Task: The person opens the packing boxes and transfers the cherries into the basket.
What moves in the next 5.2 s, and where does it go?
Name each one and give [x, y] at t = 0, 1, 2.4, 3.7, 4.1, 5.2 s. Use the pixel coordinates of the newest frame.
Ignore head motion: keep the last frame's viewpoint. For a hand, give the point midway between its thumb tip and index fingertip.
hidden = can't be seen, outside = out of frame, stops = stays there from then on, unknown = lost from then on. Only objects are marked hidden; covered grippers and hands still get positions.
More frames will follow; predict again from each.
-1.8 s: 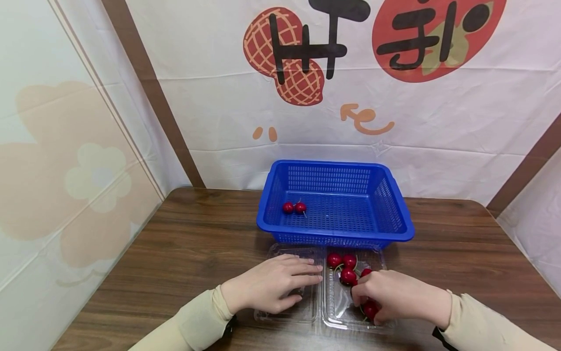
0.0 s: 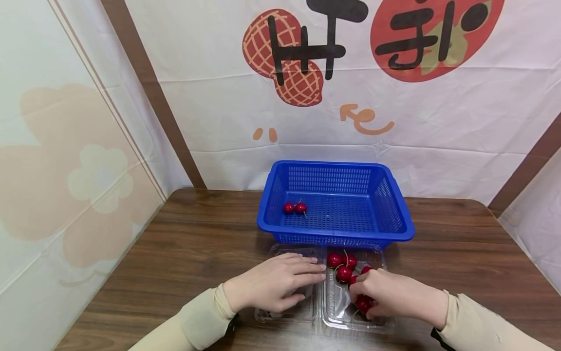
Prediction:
red cherry with stem: [364, 303] [370, 285] [367, 241] [350, 208] [348, 206] [333, 199]
right hand: [351, 311] [353, 289] [350, 247] [334, 214] [331, 212] [318, 203]

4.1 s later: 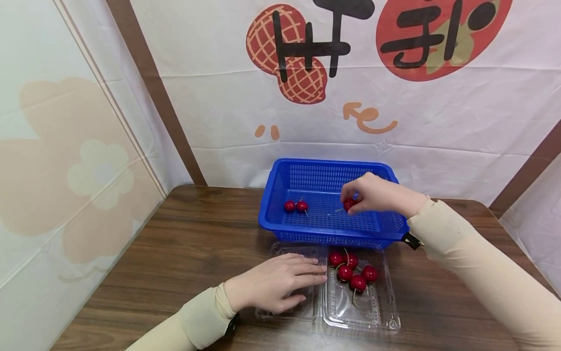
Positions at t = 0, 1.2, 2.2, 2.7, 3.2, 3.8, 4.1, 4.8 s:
red cherry with stem: [350, 205] [335, 198] [325, 196] [321, 197] [319, 202] [320, 205] stops
right hand: [333, 211] [320, 202] [310, 200] [308, 200] [306, 203] stops

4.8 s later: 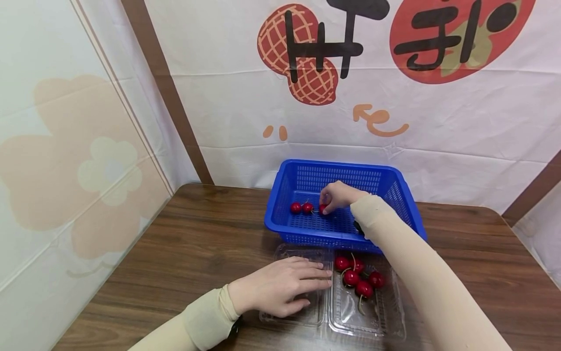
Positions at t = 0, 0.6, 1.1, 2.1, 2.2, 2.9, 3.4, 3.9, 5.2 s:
right hand: [311, 209] [310, 207] [309, 207] [311, 204] [312, 202] [323, 196] [332, 197] [340, 205] [365, 236]

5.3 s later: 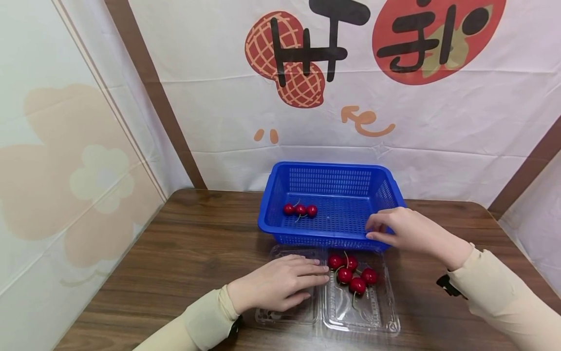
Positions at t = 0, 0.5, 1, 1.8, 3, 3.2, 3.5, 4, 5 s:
right hand: [355, 236] [360, 246] [354, 263] [347, 286] [342, 292] [341, 294] [341, 295] [341, 294] [342, 288]

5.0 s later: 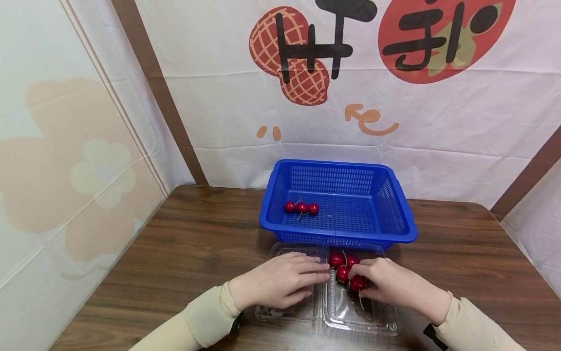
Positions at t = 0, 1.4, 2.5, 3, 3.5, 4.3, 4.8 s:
red cherry with stem: [359, 283] [367, 272] [367, 263] [367, 252] [366, 240] [360, 219] [358, 211]
right hand: [343, 287] [350, 277] [351, 266] [351, 255] [350, 243] [344, 223] [341, 216]

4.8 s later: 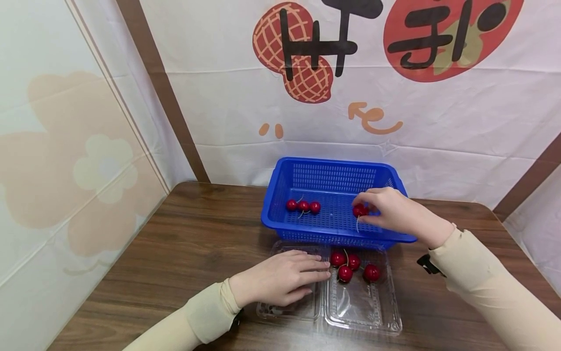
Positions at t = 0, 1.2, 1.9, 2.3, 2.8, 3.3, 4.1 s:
red cherry with stem: [360, 211] [352, 197] [346, 195] [343, 193] [339, 190] [334, 188] [330, 195]
right hand: [344, 215] [335, 202] [330, 200] [328, 198] [324, 194] [318, 193] [316, 197]

